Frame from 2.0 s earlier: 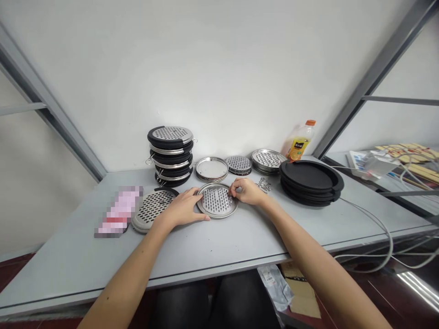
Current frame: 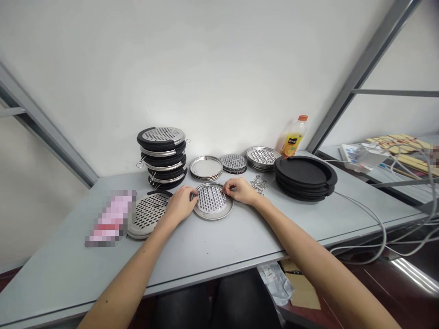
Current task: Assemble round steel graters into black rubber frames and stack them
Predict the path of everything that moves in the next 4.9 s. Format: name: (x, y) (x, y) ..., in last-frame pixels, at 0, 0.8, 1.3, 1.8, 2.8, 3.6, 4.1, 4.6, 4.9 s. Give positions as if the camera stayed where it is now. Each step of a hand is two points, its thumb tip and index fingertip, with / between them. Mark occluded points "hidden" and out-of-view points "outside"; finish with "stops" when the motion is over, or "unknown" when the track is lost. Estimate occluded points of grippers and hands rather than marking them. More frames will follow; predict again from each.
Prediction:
flat perforated steel disc: (212, 198) (214, 202) (214, 204) (213, 204) (212, 206) (215, 209) stops
left hand: (196, 197)/(198, 195) (198, 202)/(199, 201) (202, 200)/(200, 200) (209, 225)/(205, 192) (207, 229)/(206, 195) (208, 232)/(210, 199) (208, 232)/(209, 200) (207, 233)/(209, 196) (207, 232)/(209, 195)
right hand: (230, 193)/(228, 196) (232, 195)/(230, 197) (230, 195)/(222, 195) (229, 191)/(218, 188) (219, 192)/(214, 187) (219, 196)/(213, 193) (222, 199)/(212, 195) (219, 197)/(213, 198) (218, 196)/(216, 201)

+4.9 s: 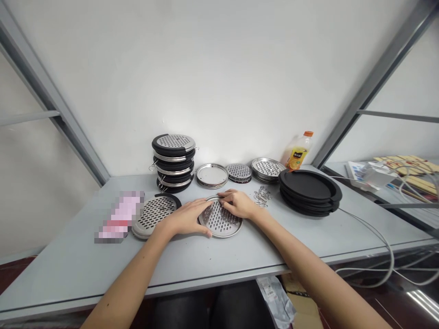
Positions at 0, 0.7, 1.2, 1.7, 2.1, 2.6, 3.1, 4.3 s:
flat perforated steel disc: (220, 218) (219, 209) (218, 209) (220, 210) (222, 203) (221, 210) stops
round steel tray with patterned underside: (220, 219) (219, 211) (219, 209) (218, 210) (220, 203) (218, 206) (216, 208) (220, 217)
rimmed perforated steel grater lid: (268, 167) (268, 167) (268, 167) (268, 167) (268, 167) (268, 167) (268, 165) (218, 185)
left hand: (211, 237)/(214, 201) (217, 228)/(215, 196) (215, 229)/(215, 198) (215, 229)/(215, 198) (218, 216)/(217, 194) (218, 224)/(217, 199) (216, 227)/(215, 201) (214, 206)/(199, 172)
right hand: (223, 203)/(220, 207) (225, 197)/(219, 198) (224, 197)/(221, 198) (224, 194)/(226, 204) (232, 184)/(225, 188) (239, 180)/(237, 178) (260, 173)/(256, 169) (237, 176)/(229, 176)

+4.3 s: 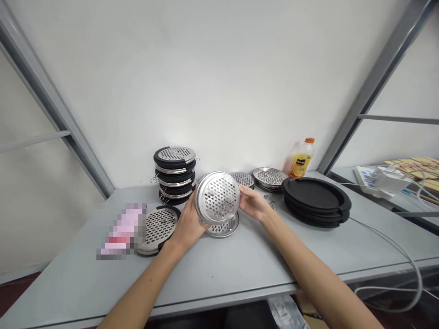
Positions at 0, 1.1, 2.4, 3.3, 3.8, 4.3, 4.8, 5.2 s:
rimmed perforated steel grater lid: (217, 197) (220, 201) (218, 218) stops
left hand: (215, 218)/(199, 185) (217, 221)/(199, 187) (215, 238)/(208, 206) (214, 241)/(210, 207) (215, 239)/(209, 206) (215, 242)/(210, 207) (215, 242)/(208, 206) (213, 239)/(212, 211)
right hand: (238, 186)/(230, 187) (234, 188)/(229, 184) (227, 202)/(223, 201) (226, 203)/(223, 203) (226, 203)/(223, 199) (225, 205)/(223, 204) (225, 204)/(223, 205) (226, 204)/(222, 201)

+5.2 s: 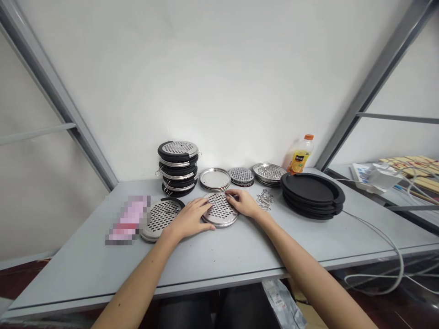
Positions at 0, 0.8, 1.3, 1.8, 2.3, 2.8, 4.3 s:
round steel tray with patterned underside: hidden (217, 195) (216, 193) (212, 184) (217, 182) (216, 185) hidden
rimmed perforated steel grater lid: (219, 208) (217, 189) hidden hidden hidden hidden (215, 189)
left hand: (215, 229)/(214, 204) (204, 194)/(207, 195) (207, 198)/(208, 193) (205, 192)/(206, 193) (171, 191)/(169, 199) (161, 185)/(163, 190) (215, 210)/(195, 170)
right hand: (227, 197)/(223, 194) (226, 198)/(222, 188) (228, 191)/(226, 188) (229, 190)/(222, 191) (233, 186)/(228, 190) (232, 186)/(228, 191) (233, 191)/(226, 181)

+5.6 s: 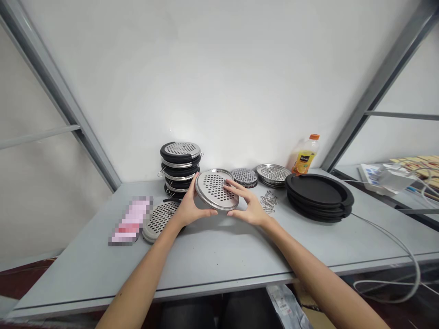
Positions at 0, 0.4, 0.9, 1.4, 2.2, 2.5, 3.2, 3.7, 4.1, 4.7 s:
round steel tray with patterned underside: hidden hidden hidden hidden (222, 190) (227, 197) (228, 196) (229, 210) hidden hidden
rimmed perforated steel grater lid: (217, 190) (216, 191) (218, 189) (224, 191) hidden hidden hidden (229, 205) (225, 217) (226, 216)
left hand: (217, 214)/(199, 172) (207, 191)/(200, 172) (206, 190)/(201, 172) (220, 209)/(224, 193) (206, 189)/(208, 184) (212, 192)/(215, 187) (214, 196)/(214, 184) (217, 214)/(221, 203) (220, 234)/(225, 220) (223, 207)/(213, 191)
right hand: (227, 215)/(225, 187) (225, 216)/(225, 184) (237, 187)/(233, 178) (240, 183)/(238, 177) (235, 191)/(233, 191) (240, 187)/(234, 186) (244, 188)/(235, 183) (237, 214)/(228, 202) (237, 234)/(229, 211) (230, 204)/(226, 190)

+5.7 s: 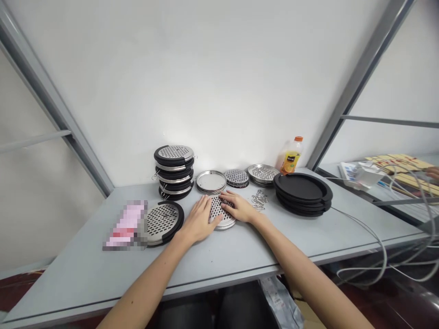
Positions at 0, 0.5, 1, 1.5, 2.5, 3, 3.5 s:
black round rubber frame: (303, 188) (303, 188) (303, 188) (303, 188) (303, 188) (301, 187) (285, 187)
left hand: (222, 215)/(211, 198) (220, 225)/(206, 200) (222, 232)/(209, 201) (222, 226)/(207, 200) (222, 238)/(216, 202) (226, 234)/(216, 199) unknown
right hand: (222, 206)/(217, 196) (227, 198)/(221, 196) (226, 202)/(222, 200) (225, 209)/(219, 205) (228, 199)/(225, 198) (280, 194)/(283, 185) (273, 194)/(274, 188)

